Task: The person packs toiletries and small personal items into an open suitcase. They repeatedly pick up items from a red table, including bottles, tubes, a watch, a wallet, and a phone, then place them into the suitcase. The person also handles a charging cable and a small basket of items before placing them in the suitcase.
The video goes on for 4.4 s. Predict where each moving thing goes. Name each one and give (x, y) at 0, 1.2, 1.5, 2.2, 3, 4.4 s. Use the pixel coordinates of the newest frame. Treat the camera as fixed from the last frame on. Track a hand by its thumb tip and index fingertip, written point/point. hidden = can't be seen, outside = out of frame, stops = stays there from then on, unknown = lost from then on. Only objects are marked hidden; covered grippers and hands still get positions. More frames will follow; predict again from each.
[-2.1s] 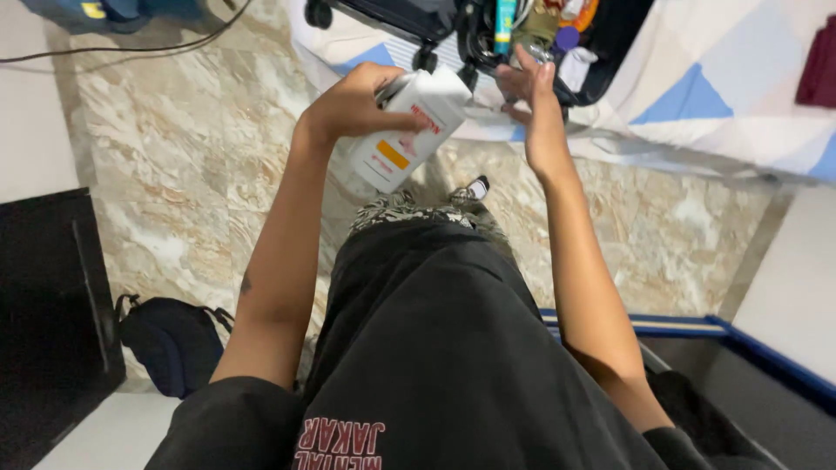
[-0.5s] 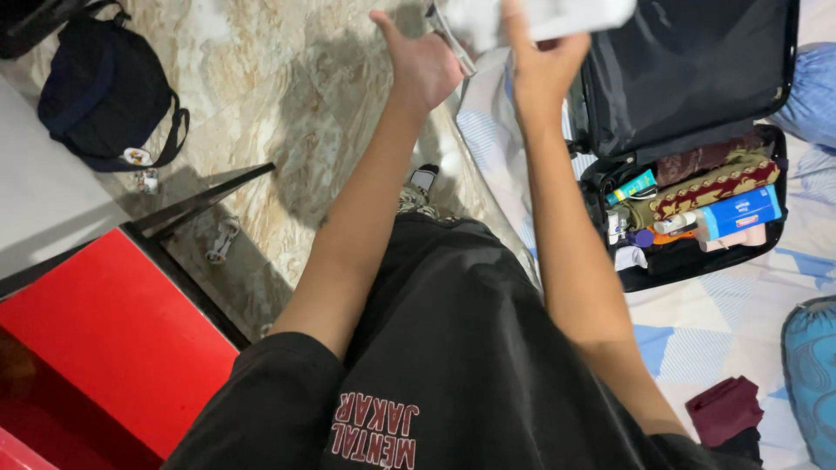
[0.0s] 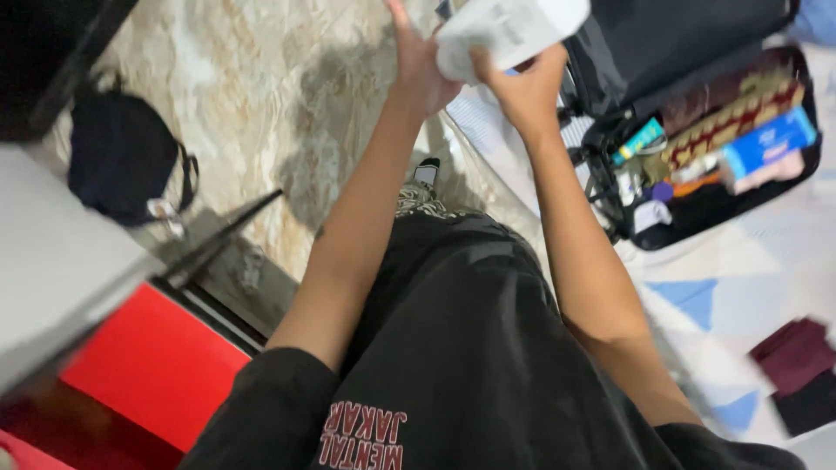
large white lotion bottle: (509, 29) (703, 210) (690, 202) (680, 206) (680, 206) hidden
small silver-white tube: hidden (655, 197) (658, 192) (636, 192) (665, 200) hidden
left hand: (418, 11)/(466, 26) (639, 202)/(640, 196) (641, 197)/(642, 191) (627, 192)/(616, 185) (638, 216)/(622, 223) (198, 463)/(207, 459)
right hand: (495, 49)/(517, 31) (703, 220)/(704, 216) (691, 209)/(712, 209) (649, 220)/(654, 221) (662, 246)/(646, 251) (210, 446)/outside

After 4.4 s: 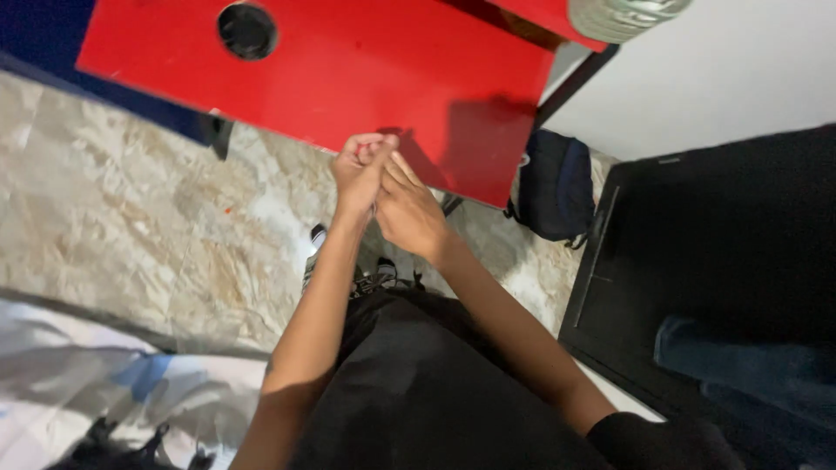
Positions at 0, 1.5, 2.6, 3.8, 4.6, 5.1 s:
white charger with cable: hidden outside outside (370, 179) (139, 430) (65, 459)
left hand: (386, 140)/(378, 140) outside outside (385, 181)/(364, 196) (140, 467)/outside outside
right hand: (381, 202)/(368, 173) outside outside (407, 180)/(381, 155) (122, 447)/(116, 445) outside

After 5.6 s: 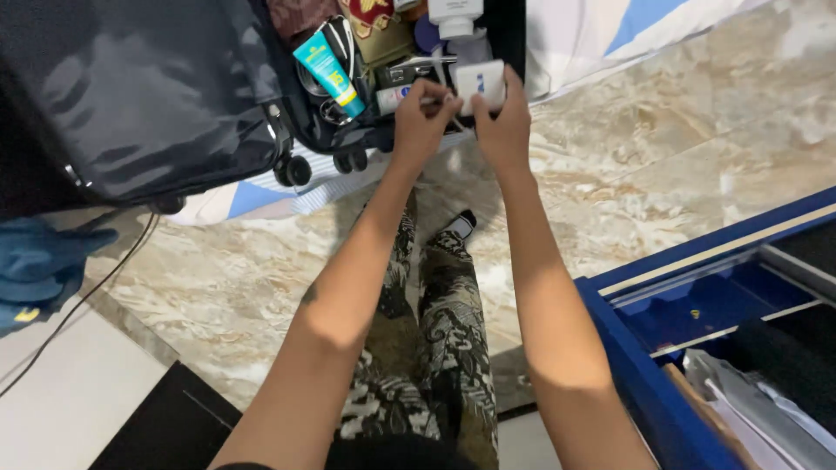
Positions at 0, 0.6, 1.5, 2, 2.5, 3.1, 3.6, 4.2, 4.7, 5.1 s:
white charger with cable: (479, 86) (478, 59) (487, 53) (486, 72) stops
left hand: (459, 101)/(445, 97) (449, 69)/(448, 56) (463, 79)/(482, 47) (539, 258)/(561, 254) outside outside outside outside outside outside
right hand: (478, 99)/(505, 69) (477, 96)/(476, 72) (479, 85)/(476, 82) (611, 285)/(616, 275) outside outside outside outside outside outside

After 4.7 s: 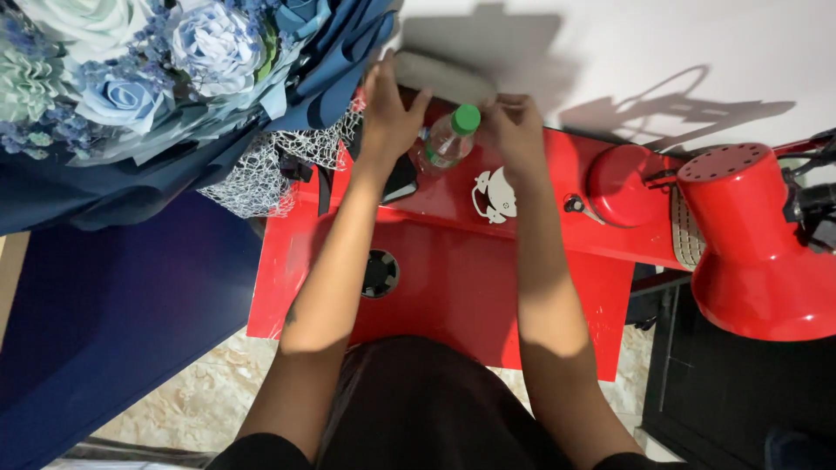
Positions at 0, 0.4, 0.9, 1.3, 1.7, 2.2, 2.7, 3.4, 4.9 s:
gray glasses case: (444, 78) (521, 109) (341, 434) outside outside outside outside outside outside
left hand: (427, 91)/(387, 47) (481, 105)/(438, 53) (349, 365)/(287, 328) outside outside outside outside outside outside
right hand: (490, 102)/(498, 97) (550, 155)/(603, 129) (410, 392)/(405, 357) outside outside outside outside outside outside

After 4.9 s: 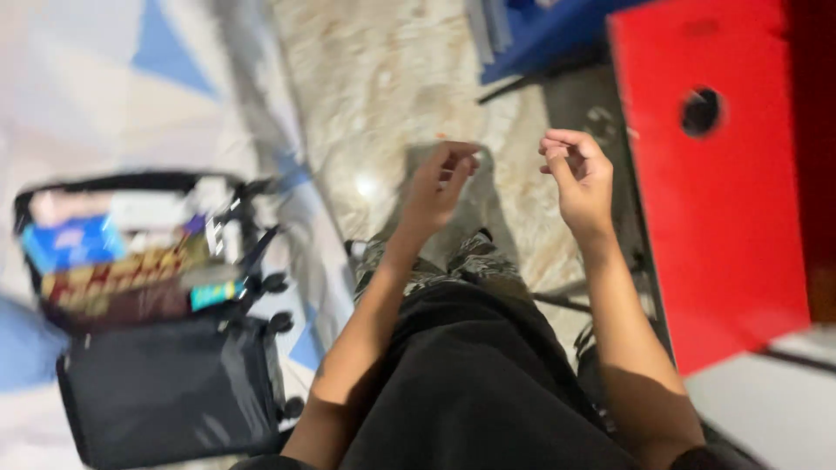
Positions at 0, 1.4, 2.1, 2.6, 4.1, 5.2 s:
left hand: (468, 164)/(474, 152) outside outside outside outside outside
right hand: (552, 150)/(549, 137) outside outside outside outside outside

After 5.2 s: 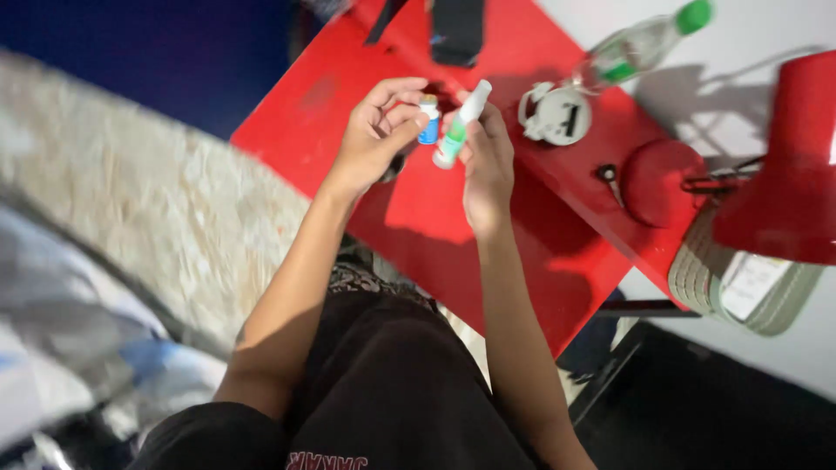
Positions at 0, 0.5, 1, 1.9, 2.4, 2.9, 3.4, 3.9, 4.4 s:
small blue bottle: (428, 121) (182, 366) outside outside (68, 468) (82, 461) stops
small white spray bottle with green label: (461, 125) (229, 335) outside outside (40, 464) (61, 462) (75, 456) stops
left hand: (421, 122)/(421, 87) (204, 361)/(174, 358) outside outside (77, 463)/outside (86, 457)/outside (114, 460)/(91, 467) outside outside
right hand: (475, 119)/(461, 99) (211, 327)/(202, 320) outside outside (31, 466)/(35, 458) (55, 457)/(51, 457) (64, 444)/(64, 452) (46, 469)/outside outside

